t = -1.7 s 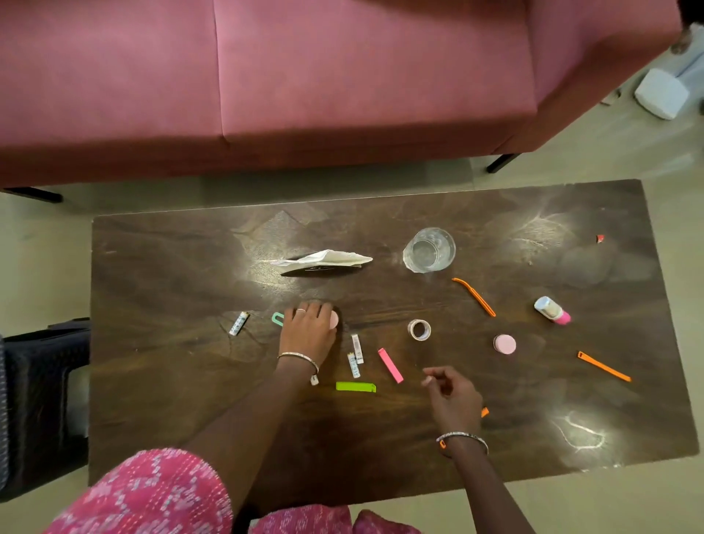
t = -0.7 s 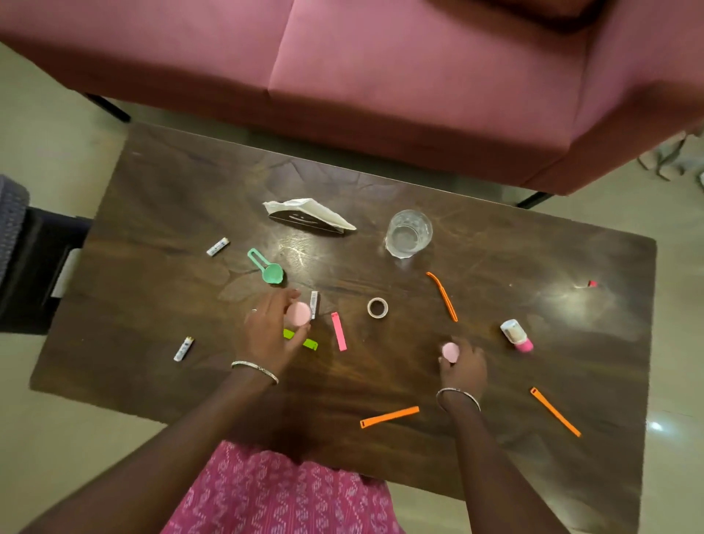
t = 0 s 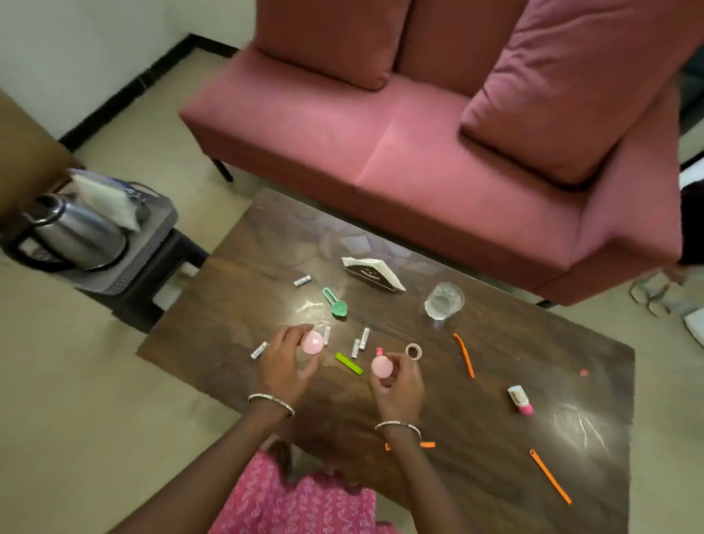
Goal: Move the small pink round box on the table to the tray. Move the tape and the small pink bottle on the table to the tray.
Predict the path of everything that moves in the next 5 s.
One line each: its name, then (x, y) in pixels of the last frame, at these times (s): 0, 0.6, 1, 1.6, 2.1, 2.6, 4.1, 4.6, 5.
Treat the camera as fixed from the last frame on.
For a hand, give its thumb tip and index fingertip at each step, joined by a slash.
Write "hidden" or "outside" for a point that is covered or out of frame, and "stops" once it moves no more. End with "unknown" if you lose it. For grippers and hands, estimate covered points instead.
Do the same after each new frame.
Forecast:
small pink round box: (312, 342) (63, 341) outside (49, 215) (133, 212) (148, 211) stops
small pink round box: (382, 367) (144, 325) (31, 290) (88, 214) (141, 198) (156, 209) (160, 218) stops
left hand: (319, 356)/(313, 333) (84, 353)/(67, 327) outside (54, 218)/(55, 203) (127, 215)/(134, 209) (142, 213)/(150, 212) (133, 223)/(137, 225) (108, 240)/(114, 241) (135, 305)/(139, 303)
right hand: (373, 376)/(384, 361) (143, 337)/(152, 322) (30, 301)/(40, 285) (83, 222)/(97, 208) (136, 204)/(145, 197) (154, 213)/(159, 205) (155, 216)/(157, 211) (154, 253)/(154, 251) (197, 314)/(198, 313)

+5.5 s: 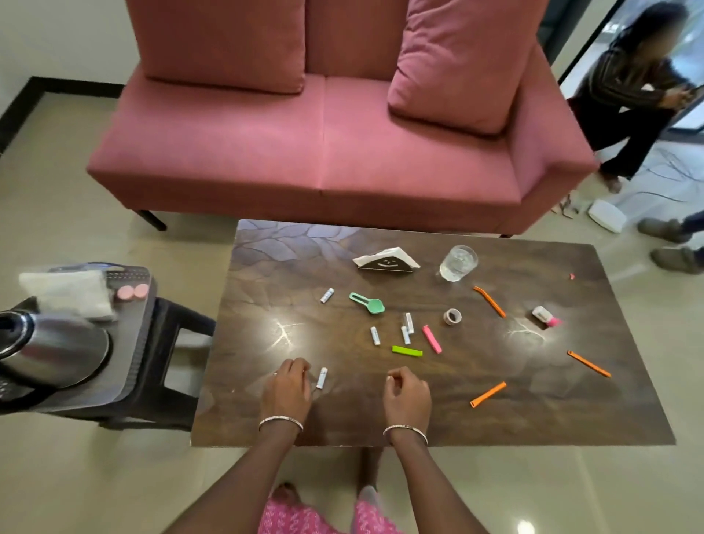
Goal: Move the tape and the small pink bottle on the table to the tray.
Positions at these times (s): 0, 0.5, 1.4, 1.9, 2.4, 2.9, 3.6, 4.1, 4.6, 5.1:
small tape roll: (452, 316) (452, 316) (455, 313) (482, 313) (464, 304) (445, 304) (333, 319) (155, 333) (107, 307) (127, 305)
small white bottle with pink cap: (544, 317) (544, 317) (544, 317) (544, 317) (543, 314) (511, 319) (374, 318) (209, 313) (134, 297) (138, 293)
left hand: (303, 380)/(307, 377) (375, 330)/(373, 321) (430, 321)/(426, 321) (478, 305)/(482, 313) (469, 300)/(466, 300) (445, 298)/(450, 297) (336, 313)/(334, 311) (169, 332)/(158, 337) (111, 308)/(105, 306) (128, 314)/(127, 305)
right hand: (390, 381)/(388, 376) (463, 350)/(459, 349) (454, 309)/(457, 302) (488, 318)/(491, 301) (543, 326)/(551, 312) (508, 323)/(518, 317) (370, 322)/(375, 314) (200, 320)/(204, 308) (128, 304)/(131, 288) (134, 298)/(136, 289)

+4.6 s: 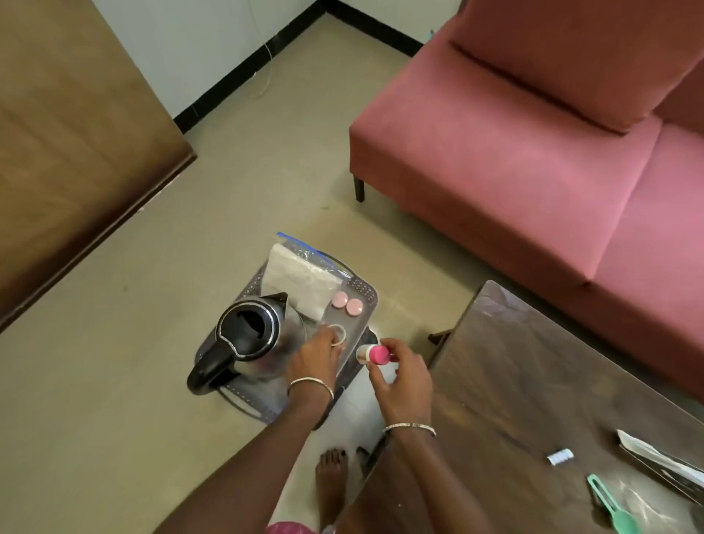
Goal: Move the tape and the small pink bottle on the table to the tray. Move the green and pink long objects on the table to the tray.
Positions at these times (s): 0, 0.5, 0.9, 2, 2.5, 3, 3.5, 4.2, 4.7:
small tape roll: (334, 335) (335, 315) stops
small white bottle with pink cap: (374, 355) (356, 318) (350, 320) stops
left hand: (340, 342)/(334, 335) (332, 328)/(334, 315) (328, 334)/(334, 324) (387, 441)/(392, 434) outside outside outside outside outside
right hand: (367, 363)/(378, 345) (352, 324)/(357, 314) (349, 331)/(353, 318) (452, 448)/(447, 442) outside outside outside outside outside

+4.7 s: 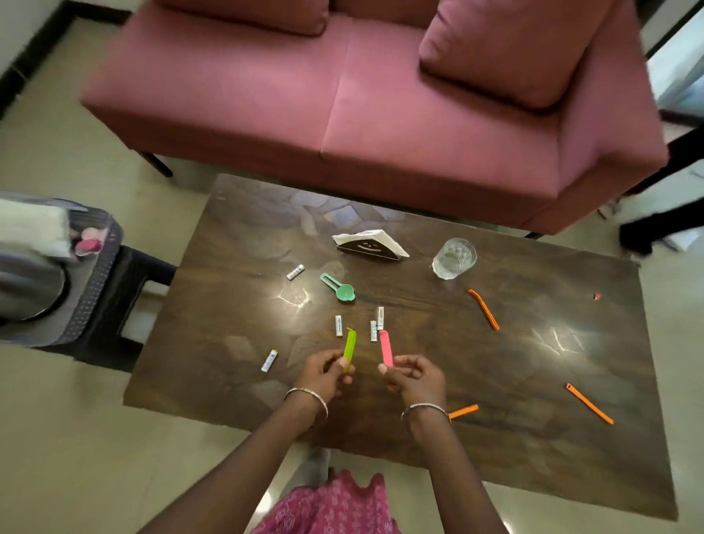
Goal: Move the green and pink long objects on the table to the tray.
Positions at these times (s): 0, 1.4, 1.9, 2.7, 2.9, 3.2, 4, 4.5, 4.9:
long lime green clip: (350, 346) outside outside (0, 278) (33, 268) (77, 267) (100, 268) stops
long pink clip: (386, 348) outside outside outside (24, 265) (70, 264) (94, 265) (93, 271) (93, 271)
left hand: (344, 360)/(350, 356) outside outside outside (15, 271)/(19, 266) (64, 271)/(63, 274) (85, 275)/(85, 272) (77, 286)/(81, 278) (39, 290)/(46, 289)
right hand: (380, 371)/(393, 365) outside outside outside/(2, 261) (43, 246)/(51, 247) (94, 247)/(92, 246) (99, 268)/(95, 266) (107, 272)/(102, 271) (102, 285)/(92, 283)

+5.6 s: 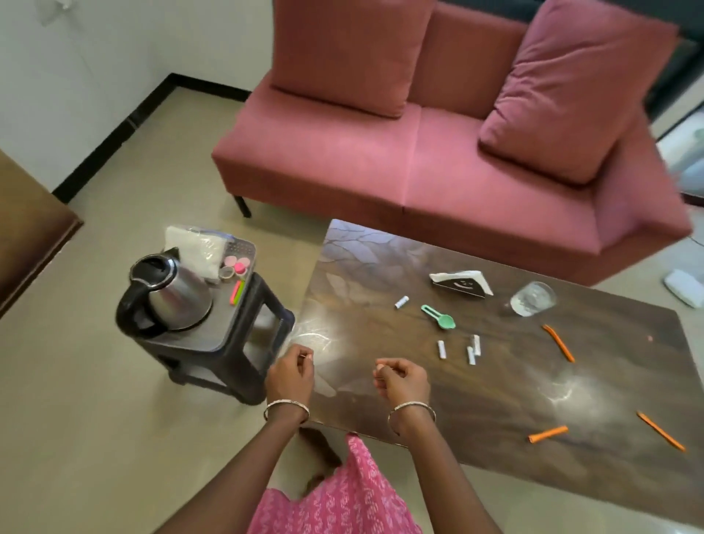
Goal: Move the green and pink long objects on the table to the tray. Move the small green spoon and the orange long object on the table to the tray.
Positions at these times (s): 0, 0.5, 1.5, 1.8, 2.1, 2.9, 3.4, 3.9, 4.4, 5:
small green spoon: (440, 318) (440, 318) (444, 320) (465, 325) (488, 368) (475, 387) (388, 394) (220, 389) (174, 350) (198, 314)
long orange clip: (548, 434) (548, 434) (548, 434) (548, 434) (546, 436) (535, 417) (444, 417) (298, 387) (239, 324) (225, 296)
left hand: (309, 356)/(312, 356) (404, 363)/(410, 360) (445, 326)/(446, 318) (473, 336)/(465, 320) (504, 375)/(484, 364) (474, 397)/(478, 389) (381, 397)/(391, 403) (217, 395)/(221, 389) (174, 363)/(173, 354) (196, 322)/(190, 326)
right hand: (382, 374)/(375, 366) (484, 402)/(480, 395) (573, 409)/(570, 400) (577, 422)/(572, 415) (562, 443)/(548, 425) (536, 422)/(542, 424) (447, 412)/(449, 416) (291, 383)/(302, 384) (234, 322)/(240, 319) (218, 287)/(221, 286)

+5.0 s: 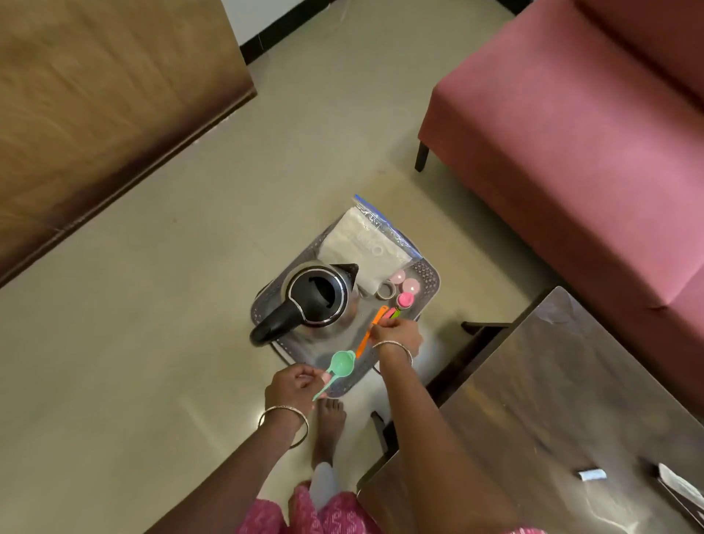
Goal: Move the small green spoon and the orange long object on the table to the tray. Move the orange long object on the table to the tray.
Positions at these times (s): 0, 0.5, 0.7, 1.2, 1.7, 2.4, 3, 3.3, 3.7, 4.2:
small green spoon: (338, 369) (337, 360) (336, 356) (366, 348) (361, 350) (361, 350) (361, 350) (361, 350) hidden hidden
long orange clip: (371, 331) (369, 322) (368, 317) (367, 319) (367, 319) (367, 319) (367, 319) (367, 319) hidden hidden
left hand: (331, 377)/(322, 382) (326, 368)/(323, 367) (324, 372)/(325, 365) (351, 365)/(355, 358) (338, 364)/(348, 359) (376, 469)/(384, 465) outside outside outside outside
right hand: (371, 325)/(374, 323) (383, 312)/(380, 316) (383, 314)/(380, 316) (398, 354)/(401, 353) (400, 374)/(401, 373) (439, 494)/(440, 502) outside outside outside outside

